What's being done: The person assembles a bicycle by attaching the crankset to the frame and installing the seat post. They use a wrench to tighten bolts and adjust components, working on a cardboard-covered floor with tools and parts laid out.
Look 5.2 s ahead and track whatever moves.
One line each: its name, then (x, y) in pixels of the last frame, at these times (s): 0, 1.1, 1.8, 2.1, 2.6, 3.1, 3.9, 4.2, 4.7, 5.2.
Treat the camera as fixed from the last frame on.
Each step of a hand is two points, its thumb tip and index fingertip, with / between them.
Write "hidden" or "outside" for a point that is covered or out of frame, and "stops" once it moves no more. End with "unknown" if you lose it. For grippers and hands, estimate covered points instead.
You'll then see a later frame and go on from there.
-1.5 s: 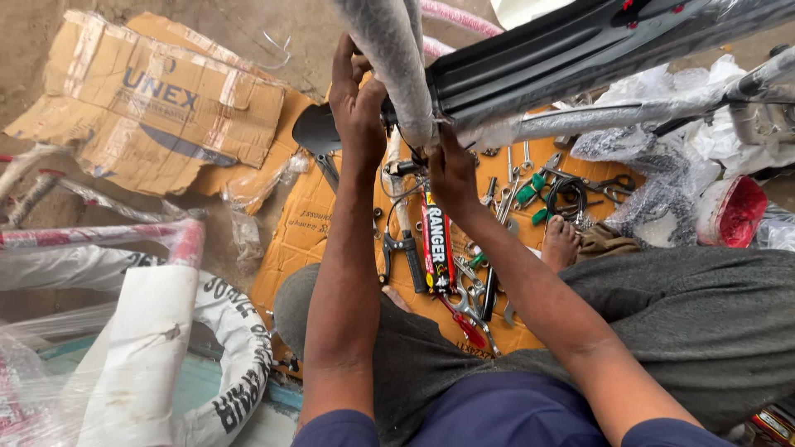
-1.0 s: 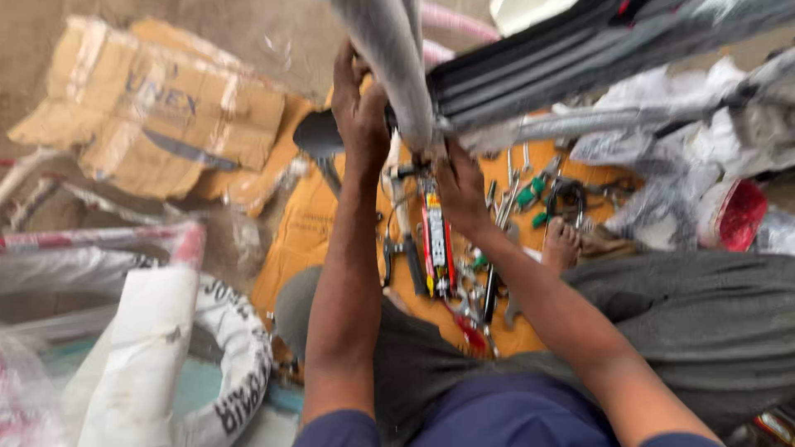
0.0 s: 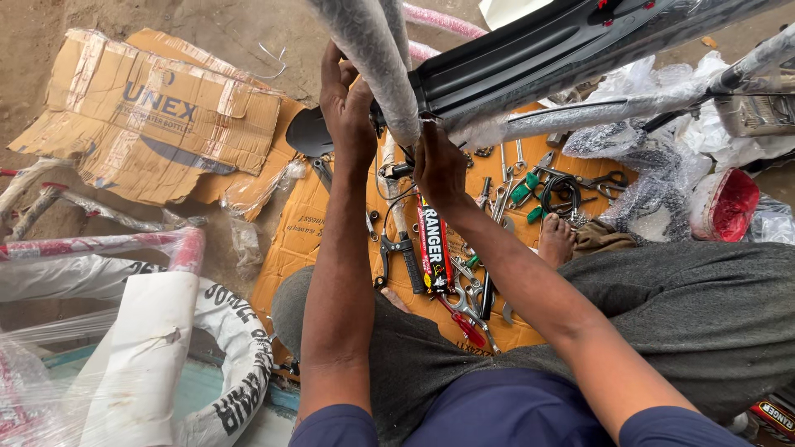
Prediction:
right hand: (422, 138)/(422, 122) (434, 139)/(425, 134) (436, 171)/(435, 140) (431, 127)/(429, 119) (415, 137)/(418, 133) (420, 143)/(417, 128) (429, 141)/(429, 121) (424, 139)/(426, 131) (423, 127)/(421, 132) (421, 143)/(419, 127)

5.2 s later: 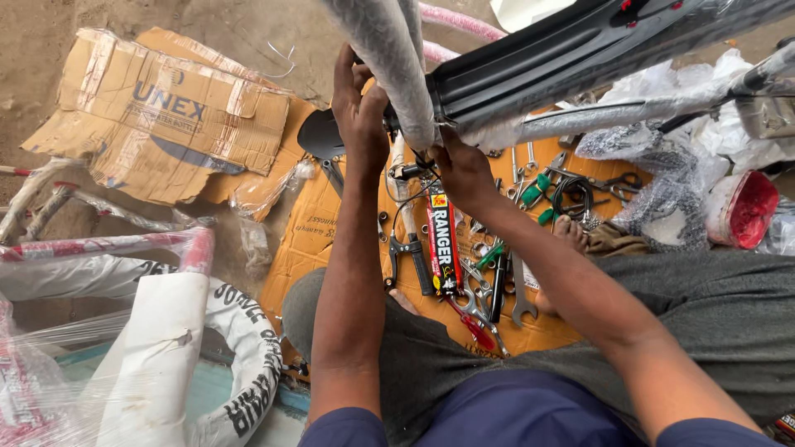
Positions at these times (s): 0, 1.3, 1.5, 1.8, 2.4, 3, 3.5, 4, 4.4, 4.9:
right hand: (435, 149)/(433, 133) (441, 163)/(432, 154) (437, 152)/(434, 129) (448, 146)/(439, 154) (440, 150)/(439, 151) (443, 140)/(435, 133) (435, 149)/(435, 157) (436, 149)/(436, 159) (444, 129)/(445, 122) (435, 145)/(437, 117)

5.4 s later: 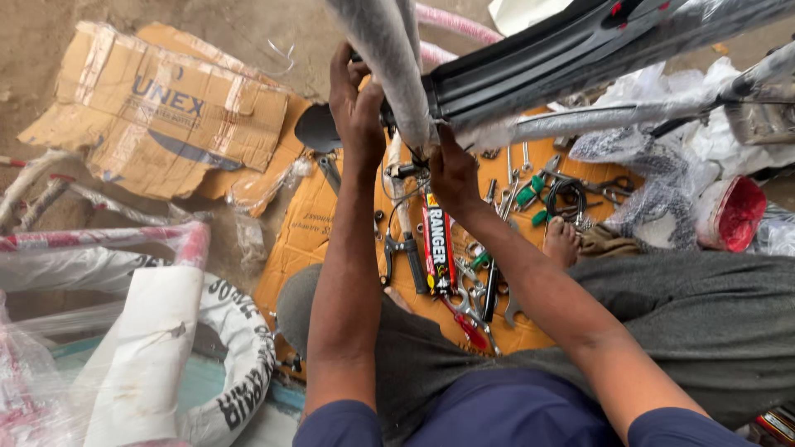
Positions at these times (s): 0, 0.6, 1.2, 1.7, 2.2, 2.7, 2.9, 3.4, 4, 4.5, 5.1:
small silver wrench: (440, 123) (442, 128) (442, 126) (443, 136) (446, 136) (444, 141) (444, 139) stops
left hand: (377, 83)/(355, 36) (384, 88)/(362, 41) (381, 88)/(357, 40) (376, 86)/(355, 36) (380, 90)/(362, 36) (380, 93)/(363, 44) (385, 96)/(369, 49) (381, 95)/(364, 44) stops
right hand: (436, 151)/(433, 134) (438, 154)/(437, 123) (435, 141)/(431, 128) (436, 149)/(431, 139) (441, 149)/(435, 155) (439, 154)/(432, 157) (437, 156)/(433, 140) (431, 155)/(434, 129) (429, 153)/(431, 133) (435, 147)/(432, 137) (436, 153)/(432, 148)

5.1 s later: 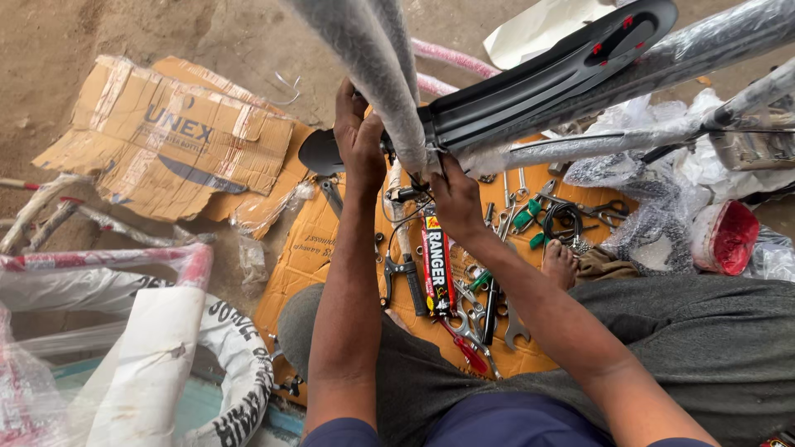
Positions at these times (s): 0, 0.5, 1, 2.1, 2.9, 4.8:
small silver wrench: (436, 151) (438, 157) (439, 158) (434, 150) (437, 145) (516, 255)
left hand: (377, 112)/(362, 67) (377, 112)/(363, 71) (376, 114)/(359, 67) (369, 111)/(354, 64) (376, 108)/(362, 62) (349, 110)/(354, 114)
right hand: (433, 169)/(428, 164) (428, 159)/(423, 162) (438, 166)/(430, 160) (432, 164)/(430, 171) (426, 162)/(426, 151) (509, 261)/(521, 262)

